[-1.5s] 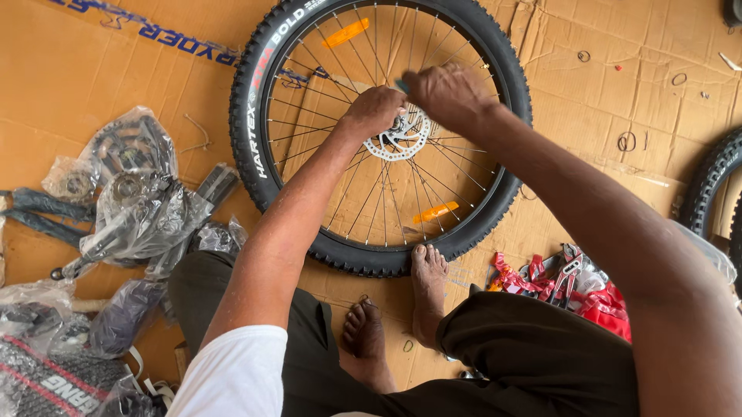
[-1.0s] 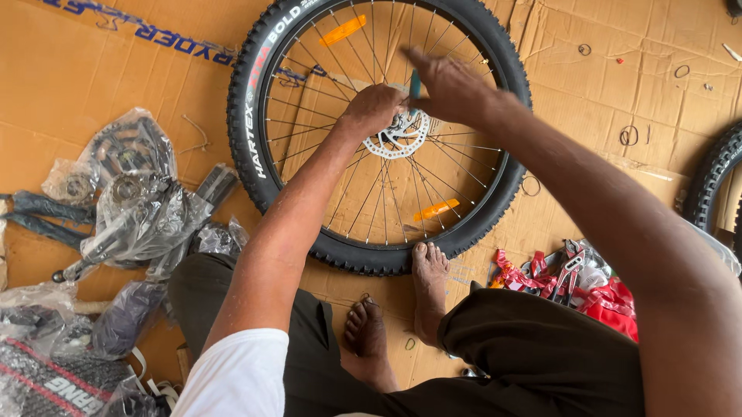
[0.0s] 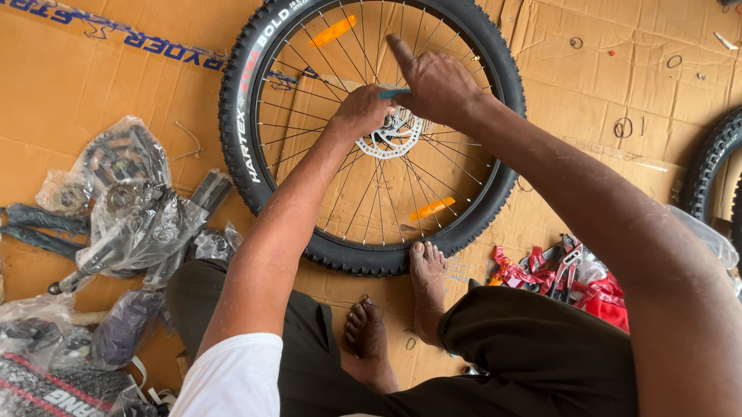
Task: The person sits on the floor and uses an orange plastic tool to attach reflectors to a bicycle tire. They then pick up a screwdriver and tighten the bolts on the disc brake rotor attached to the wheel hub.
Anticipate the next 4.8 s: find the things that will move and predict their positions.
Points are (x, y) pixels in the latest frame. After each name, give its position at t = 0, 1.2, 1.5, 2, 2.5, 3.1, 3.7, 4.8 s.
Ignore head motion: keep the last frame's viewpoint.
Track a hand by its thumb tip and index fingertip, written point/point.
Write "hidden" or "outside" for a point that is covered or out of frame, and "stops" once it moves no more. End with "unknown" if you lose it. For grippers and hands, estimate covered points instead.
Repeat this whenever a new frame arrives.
teal T-handle screwdriver: (392, 94) (397, 112) (392, 114) (392, 115) (394, 124) (397, 114) (390, 116) (390, 114)
left hand: (395, 108)/(390, 106) (355, 166)/(355, 147) (376, 141)/(385, 120) (385, 139)/(389, 127) (389, 132)/(399, 127) (387, 133)/(391, 132) (386, 135)/(385, 137) (384, 133)/(391, 131)
right hand: (394, 106)/(406, 48) (394, 111)/(397, 99) (389, 117)/(398, 110) (409, 110)/(387, 98) (392, 124)/(403, 96) (397, 124)/(407, 83) (405, 133)/(410, 119) (399, 126)/(410, 108)

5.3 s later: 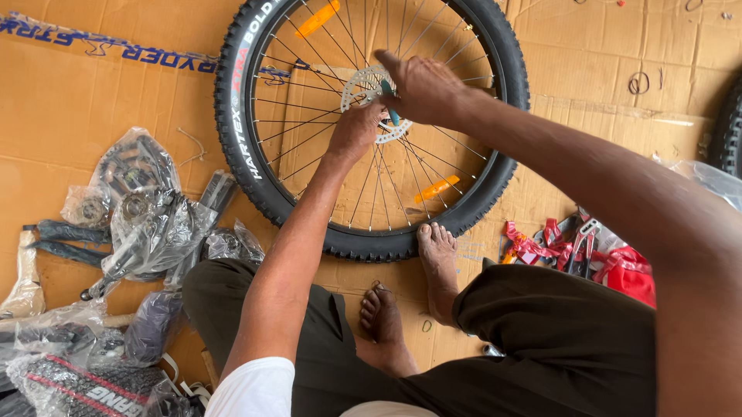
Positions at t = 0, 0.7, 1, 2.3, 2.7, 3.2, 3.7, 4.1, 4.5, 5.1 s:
teal T-handle screwdriver: (388, 101) (385, 103) (379, 97) (385, 94) (387, 91) (401, 78) (380, 71) (379, 79) (378, 85) (387, 54)
left hand: (381, 111)/(383, 112) (385, 110)/(386, 109) (383, 115)/(389, 112) (270, 140)/(231, 131) (266, 143)/(227, 134) (281, 132)/(246, 106) (389, 88)/(390, 82) (387, 91)/(386, 87) (383, 94)/(383, 96) (386, 89)/(386, 86)
right hand: (388, 104)/(391, 66) (414, 107)/(394, 101) (372, 113)/(394, 88) (378, 86)/(392, 99) (384, 96)/(395, 93) (399, 76)/(401, 65) (390, 72)/(387, 65) (388, 78)/(382, 73) (369, 89)/(390, 77) (378, 46)/(393, 62)

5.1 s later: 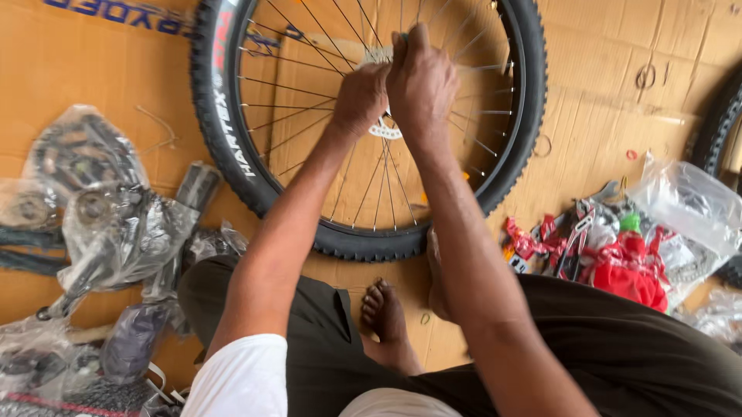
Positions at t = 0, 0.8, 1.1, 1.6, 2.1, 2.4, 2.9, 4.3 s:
teal T-handle screwdriver: (400, 46) (382, 76) (377, 82) (386, 79) (393, 97) (387, 101) (376, 89) (391, 106)
left hand: (392, 82)/(392, 79) (387, 101)/(382, 97) (387, 104)/(381, 99) (382, 104)/(375, 107) (383, 106)/(376, 108) (373, 109)/(375, 103) (373, 106)/(367, 109) (378, 111)/(373, 109)
right hand: (398, 41)/(412, 59) (400, 76)/(395, 68) (401, 87)/(388, 77) (387, 102)/(399, 93) (403, 121)/(377, 93) (393, 128)/(373, 63) (392, 100)/(397, 81) (389, 127)/(383, 87)

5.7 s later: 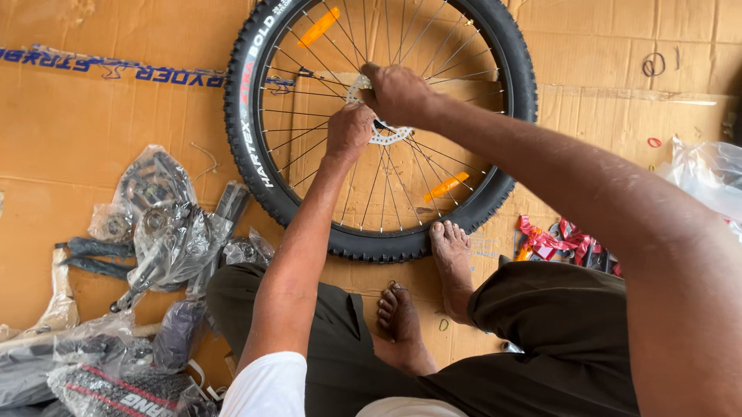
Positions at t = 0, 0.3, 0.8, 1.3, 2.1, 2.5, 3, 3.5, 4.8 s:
teal T-handle screwdriver: (371, 93) (363, 100) (362, 99) (380, 127) (368, 173) (362, 194) (377, 89) (370, 83) (370, 100)
left hand: (372, 114)/(374, 114) (376, 111)/(372, 111) (377, 110)/(378, 107) (357, 123)/(345, 101) (380, 210)/(379, 209) (355, 184)/(356, 192) (369, 134)/(369, 129) (363, 117)/(371, 95) (375, 111)/(378, 109)
right hand: (368, 96)/(374, 81) (372, 92)/(374, 80) (382, 102)/(375, 80) (402, 132)/(359, 104) (439, 191)/(426, 177) (404, 213)/(392, 182) (383, 92)/(386, 84) (366, 88)/(367, 74) (368, 124)/(373, 98)

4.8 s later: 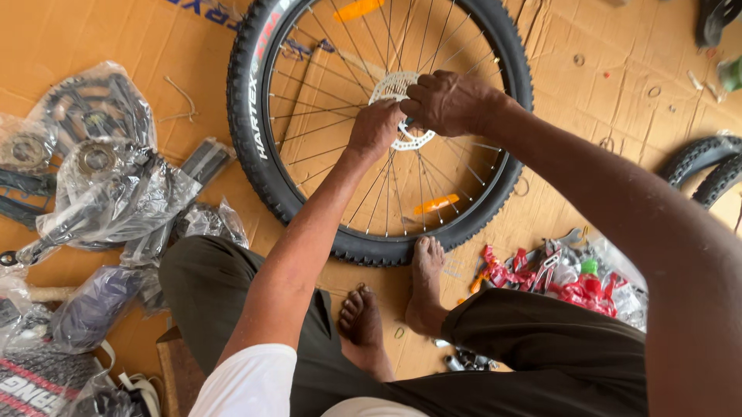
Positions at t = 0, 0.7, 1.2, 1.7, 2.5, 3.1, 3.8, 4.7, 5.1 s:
teal T-handle screwdriver: (408, 107) (428, 99) (414, 79) (412, 90) (433, 76) (430, 82) (436, 91) (429, 97) (432, 99)
left hand: (402, 117)/(405, 115) (409, 119)/(409, 115) (420, 107)/(417, 103) (416, 106)/(413, 99) (410, 103)/(409, 99) (414, 101)/(413, 100) (412, 101)/(415, 96) (412, 115)/(416, 112) (410, 111)/(413, 109)
right hand: (408, 133)/(422, 108) (426, 97)/(437, 97) (437, 88)/(430, 79) (442, 94)/(435, 81) (438, 97)/(451, 54) (445, 96)/(451, 65) (436, 98)/(450, 51) (439, 113)/(448, 88) (434, 107)/(445, 73)

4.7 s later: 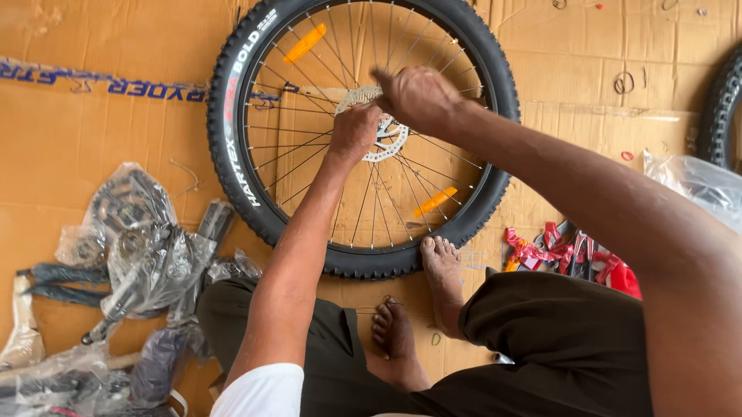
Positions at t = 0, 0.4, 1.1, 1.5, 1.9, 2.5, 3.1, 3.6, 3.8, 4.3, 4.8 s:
teal T-handle screwdriver: (384, 93) (387, 93) (379, 83) (379, 95) (387, 107) (387, 95) (381, 82) (373, 108) (373, 105) (372, 100) (382, 99)
left hand: (380, 113)/(384, 109) (377, 110)/(380, 107) (375, 108)/(384, 108) (376, 103)/(382, 105) (382, 112)/(385, 108) (380, 111)/(379, 116) (373, 108)/(377, 107) (373, 130)/(335, 96) (376, 137)/(328, 100) stops
right hand: (390, 105)/(393, 79) (383, 101)/(383, 67) (381, 90)/(372, 75) (397, 112)/(373, 92) (376, 114)/(384, 96) (369, 110)/(371, 106) (349, 83)/(363, 66) (392, 110)/(401, 104) (386, 102)/(399, 101) (372, 91)/(389, 93) (392, 92)/(391, 94)

